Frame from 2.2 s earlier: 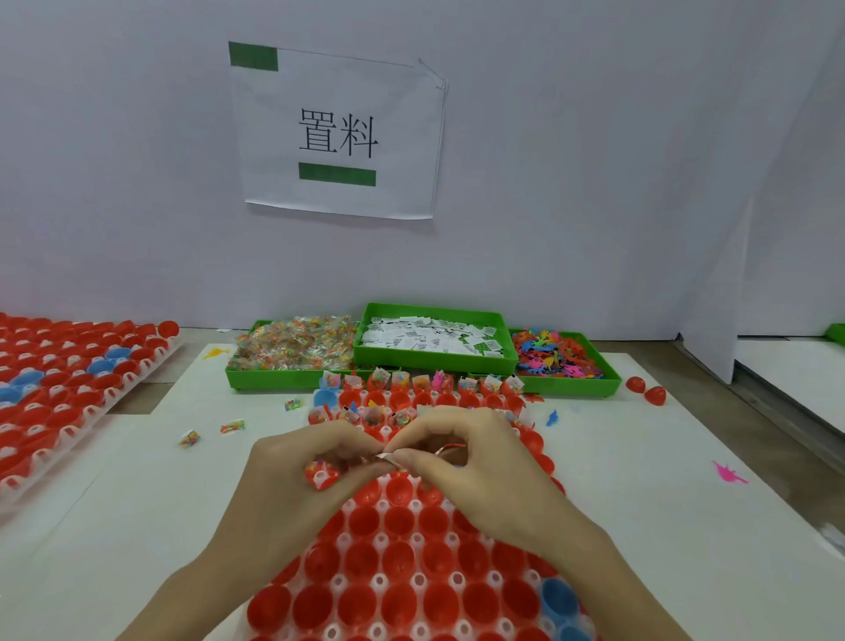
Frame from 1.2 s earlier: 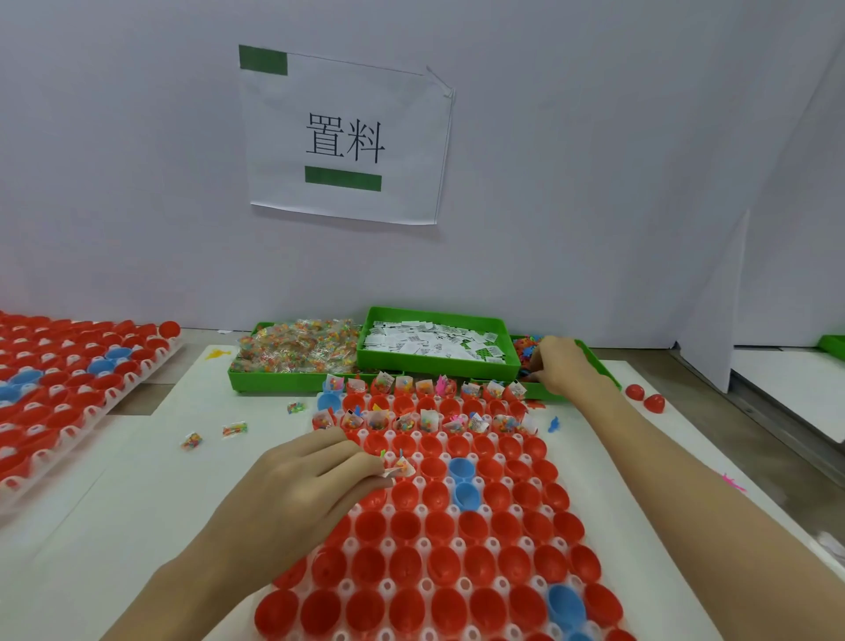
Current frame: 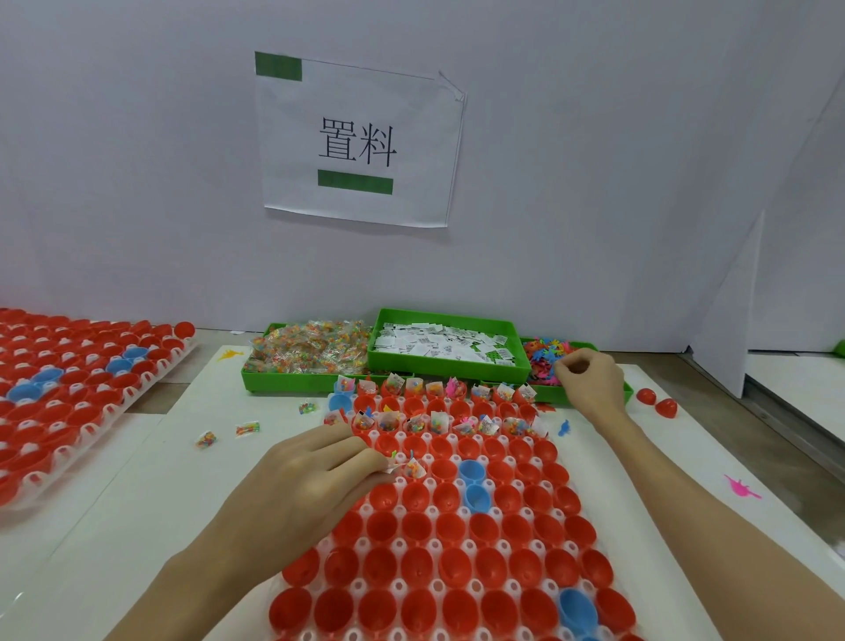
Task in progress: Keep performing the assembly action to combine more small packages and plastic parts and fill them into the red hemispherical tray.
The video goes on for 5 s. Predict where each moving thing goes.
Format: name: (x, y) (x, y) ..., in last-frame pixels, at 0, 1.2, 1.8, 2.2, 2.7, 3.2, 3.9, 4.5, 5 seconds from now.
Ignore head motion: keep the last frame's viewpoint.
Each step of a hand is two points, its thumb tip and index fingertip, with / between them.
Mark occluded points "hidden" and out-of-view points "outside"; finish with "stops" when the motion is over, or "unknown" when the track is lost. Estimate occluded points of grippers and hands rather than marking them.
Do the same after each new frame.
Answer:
small candy packet with white paper slip: (395, 465) (403, 453) (415, 464) (411, 457) (461, 434) (444, 457) (436, 464) stops
small blue plastic toy: hidden (473, 410) (464, 423) (458, 433) (451, 444) hidden hidden (442, 458) (443, 458)
left hand: (389, 468)/(381, 468) (395, 466)/(397, 449) (411, 472)/(414, 449) (413, 476)/(412, 446) (455, 522)/(436, 501) (450, 540)/(451, 517) (451, 543)/(450, 517) stops
right hand: (558, 364)/(556, 364) (484, 407)/(469, 392) (426, 461)/(423, 445) (423, 452)/(411, 450) (458, 436)/(455, 432) (433, 462)/(441, 454) (434, 464)/(440, 461) (448, 467)/(450, 454) (435, 468)/(446, 459)

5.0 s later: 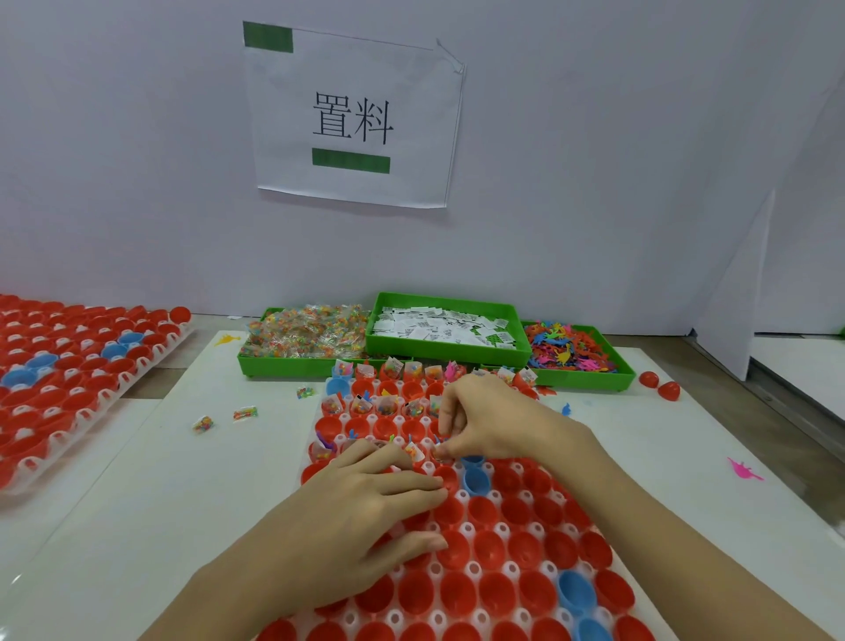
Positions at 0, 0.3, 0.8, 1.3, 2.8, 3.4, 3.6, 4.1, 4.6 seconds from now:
small clear candy packet: hidden hidden hidden hidden (310, 326) (384, 402) stops
left hand: (447, 530)/(449, 500) (446, 531)/(446, 499) (385, 428)/(396, 417) (315, 349)/(346, 318) (314, 343)/(318, 318) (386, 410)/(376, 410) (384, 423)/(381, 417) (380, 425)/(375, 423) (378, 423)/(373, 424)
right hand: (433, 452)/(444, 442) (431, 447)/(437, 446) (495, 377)/(480, 412) (484, 388)/(476, 428) (495, 380)/(487, 421) (512, 372)/(500, 368) (516, 364)/(505, 354) (483, 331)/(492, 334) (488, 336)/(491, 336)

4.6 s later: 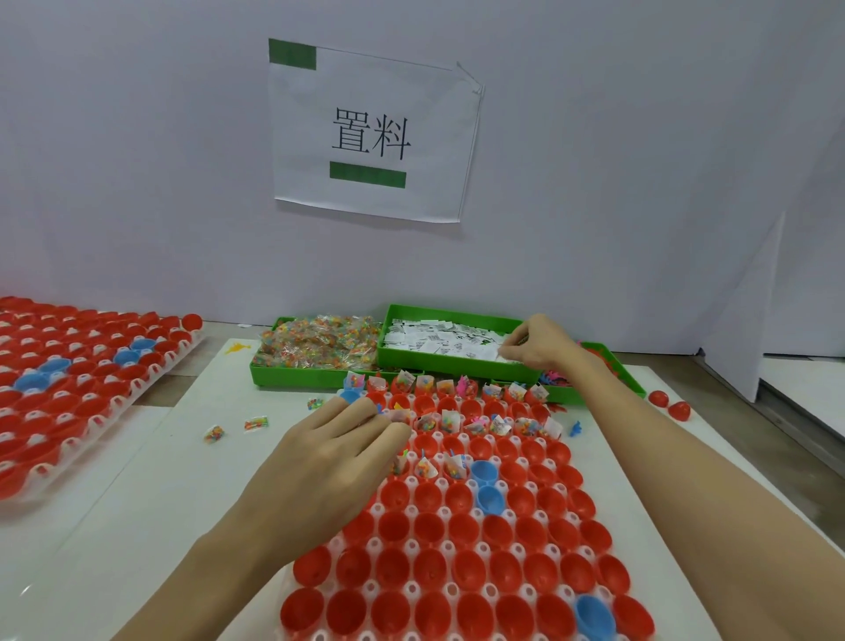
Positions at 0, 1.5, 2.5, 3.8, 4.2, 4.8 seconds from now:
small clear candy packet: (401, 418) (434, 463) (426, 449) (444, 463) (453, 444) (463, 483)
white paper slip: (503, 352) (453, 462) (430, 461) (448, 474) (481, 438) (462, 477)
small plastic toy piece: hidden hidden (550, 365) (472, 463) (488, 432) hidden
left hand: (396, 439)/(390, 439) (436, 452)/(435, 440) (428, 451)/(437, 424) (446, 467)/(442, 452) (438, 457)/(449, 433) (456, 483)/(458, 467)
right hand: (499, 351)/(502, 351) (463, 450)/(463, 448) (558, 368)/(548, 366) (453, 470)/(451, 462) (490, 434)/(491, 438) (474, 471)/(457, 465)

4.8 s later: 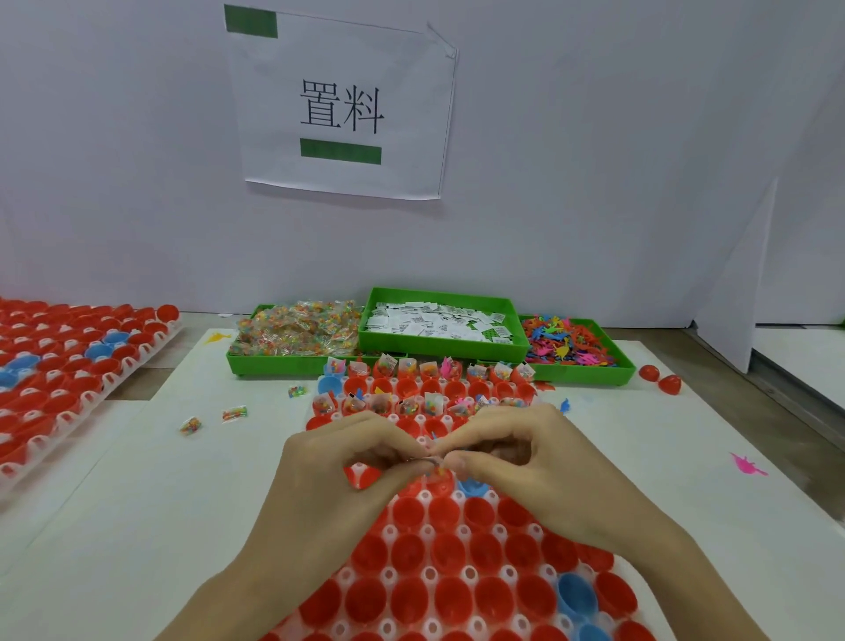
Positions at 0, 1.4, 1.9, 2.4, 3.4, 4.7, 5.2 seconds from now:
small clear candy packet: (437, 467) (483, 420) (464, 446) (467, 452) stops
white paper slip: (436, 460) (488, 416) (468, 441) (469, 448) stops
red plastic half shell: (323, 407) (323, 407) (323, 407) (323, 407) (323, 407) (305, 394) (290, 397)
left hand: (429, 466)/(431, 450) (462, 477)/(477, 457) (474, 543)/(490, 478) (471, 531)/(491, 481) (475, 530)/(488, 483) (281, 322)/(301, 319) (296, 401)/(314, 378)
right hand: (449, 454)/(432, 447) (486, 416)/(478, 407) (466, 441)/(462, 434) (469, 448)/(465, 442) (466, 443)/(460, 440) (504, 392)/(505, 427) (513, 388)/(511, 420)

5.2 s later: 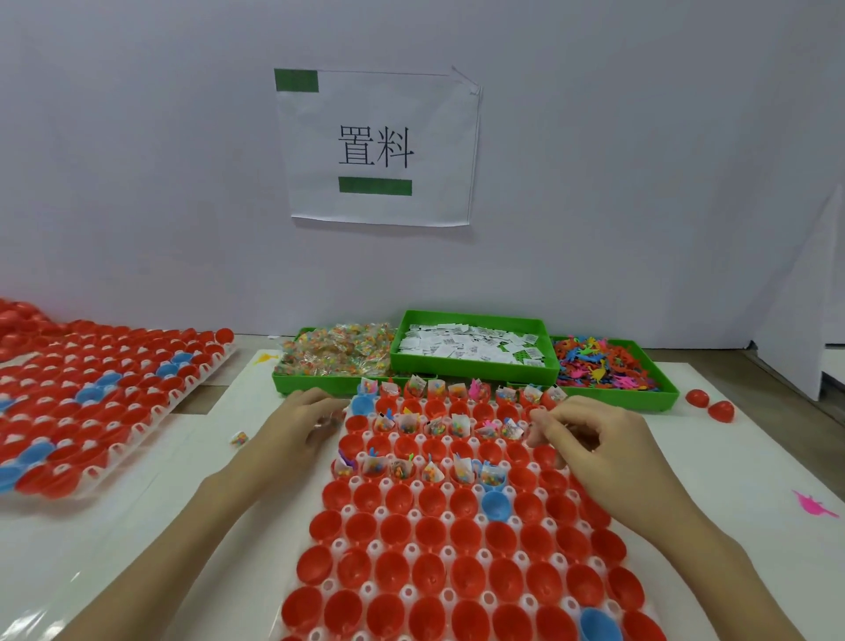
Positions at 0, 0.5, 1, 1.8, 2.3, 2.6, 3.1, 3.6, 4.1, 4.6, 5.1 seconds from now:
red plastic half shell: (326, 416) (315, 419) (349, 398) (370, 404) (355, 421) (354, 427) (349, 434) (349, 439) (354, 430) (354, 428) (355, 440)
left hand: (332, 419)/(349, 398) (324, 430)/(328, 423) (353, 407)/(351, 389) (346, 432)/(355, 390) (339, 435)/(354, 391) (345, 432)/(358, 393) (339, 435)/(342, 427) (342, 436)/(353, 424) (345, 443)/(342, 415) (344, 444)/(342, 421) (341, 445)/(348, 440)
right hand: (535, 413)/(533, 446) (528, 399)/(516, 434) (354, 397)/(355, 371) (375, 407)/(373, 396) (354, 418)/(355, 409) (361, 422)/(359, 416) (357, 430)/(356, 420) (350, 439)/(352, 431) (360, 433)/(355, 428) (365, 418)/(356, 414) (356, 420)/(351, 415)

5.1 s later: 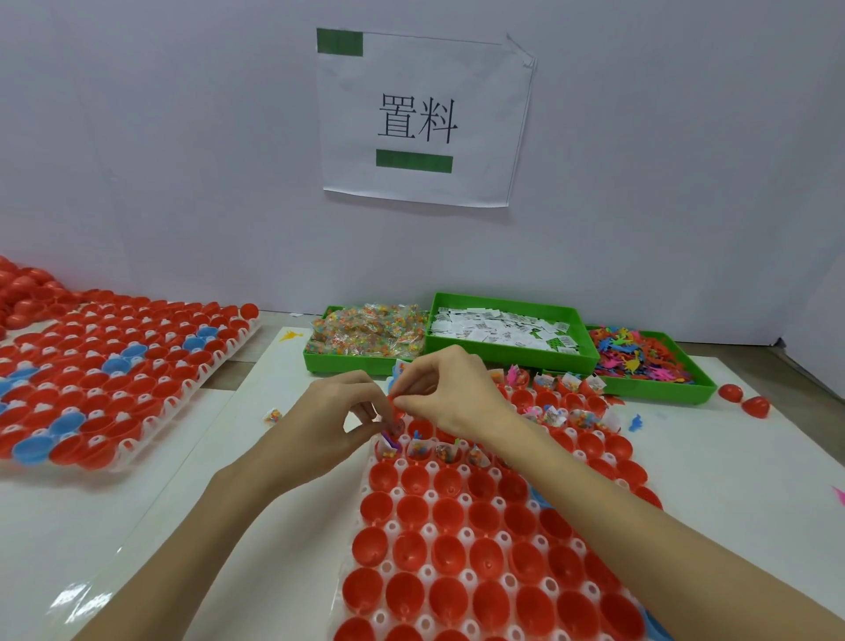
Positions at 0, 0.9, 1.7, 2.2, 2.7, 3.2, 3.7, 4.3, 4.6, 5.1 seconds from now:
small clear candy packet: hidden hidden hidden (369, 329) (365, 326) (419, 378) (413, 375) (419, 391) (430, 398) (487, 447)
white paper slip: hidden hidden hidden hidden hidden hidden hidden (544, 335) (543, 320) (506, 446)
left hand: (384, 426)/(393, 422) (382, 412)/(385, 404) (357, 332)/(362, 320) (350, 330)/(370, 320) (351, 330)/(365, 326) (412, 385)/(427, 364) (403, 387)/(416, 375) (412, 398)/(423, 388) (421, 404)/(431, 387) (482, 453)/(488, 426)
right hand: (399, 402)/(394, 397) (483, 372)/(464, 380) (577, 397)/(555, 401) (586, 392)/(565, 396) (588, 392)/(567, 394) (598, 388)/(577, 384) (552, 327)/(545, 326) (543, 333)/(542, 339) (541, 319)/(544, 320) (507, 431)/(501, 426)

